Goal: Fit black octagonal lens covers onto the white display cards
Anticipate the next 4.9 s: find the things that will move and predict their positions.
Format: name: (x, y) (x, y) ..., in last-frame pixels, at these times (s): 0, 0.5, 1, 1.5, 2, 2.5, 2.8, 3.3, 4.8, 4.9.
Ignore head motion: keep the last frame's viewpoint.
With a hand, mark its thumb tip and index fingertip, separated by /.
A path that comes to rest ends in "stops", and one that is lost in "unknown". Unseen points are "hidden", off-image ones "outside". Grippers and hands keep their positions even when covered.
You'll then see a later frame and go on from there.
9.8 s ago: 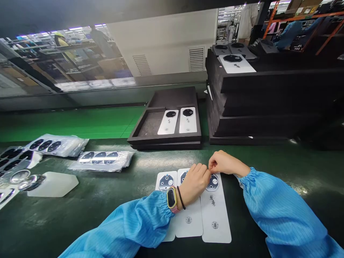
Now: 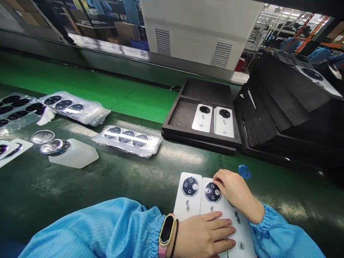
left hand: outside/(233, 241) (224, 256)/(232, 240) (224, 253)/(232, 239) outside/(232, 240) outside/(233, 240) outside/(233, 240) outside/(233, 242) outside/(234, 241) outside/(232, 241) (222, 257)/(232, 241)
right hand: (216, 179)/(215, 186) (216, 179)/(213, 186) (220, 182)/(213, 189) (216, 177)/(213, 188) (216, 177)/(213, 188) (219, 179)/(217, 187) (219, 179)/(216, 187) (216, 179)/(213, 187) (222, 183)/(213, 188) (223, 185)/(213, 188)

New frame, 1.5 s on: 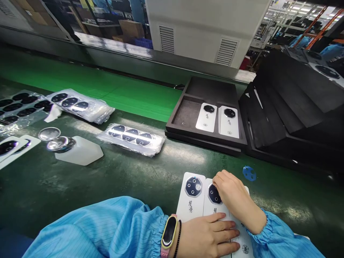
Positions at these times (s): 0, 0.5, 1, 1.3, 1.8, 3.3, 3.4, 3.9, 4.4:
blue octagonal protective film: (215, 193) (215, 193) (215, 193) (215, 193) (215, 193) (215, 193) (215, 193) (214, 194) (220, 213)
right hand: (221, 178)/(217, 190) (221, 178)/(217, 190) (223, 180)/(221, 188) (223, 181)/(220, 189) (220, 180)/(217, 189) (227, 185)/(217, 189) (228, 186)/(217, 189) (226, 186)/(216, 189) (235, 219)/(228, 229)

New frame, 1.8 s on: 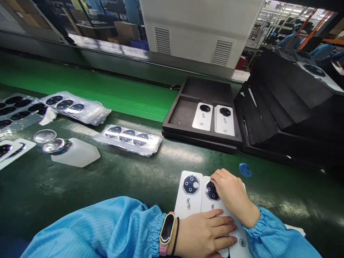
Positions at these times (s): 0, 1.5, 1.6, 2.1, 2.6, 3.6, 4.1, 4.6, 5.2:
blue octagonal protective film: (212, 190) (212, 190) (212, 190) (211, 190) (216, 209) (246, 172) (243, 172) stops
left hand: outside/(235, 239) (223, 256)/(233, 238) (223, 255)/(233, 239) (223, 254)/(233, 238) (222, 257)/(232, 239) outside/(218, 254) outside/(215, 242) outside/(214, 241) outside/(214, 242)
right hand: (217, 177)/(214, 186) (223, 181)/(214, 186) (224, 183)/(213, 186) (222, 183)/(213, 186) (231, 213)/(224, 224) (251, 168)/(248, 170) (193, 172)/(190, 179) stops

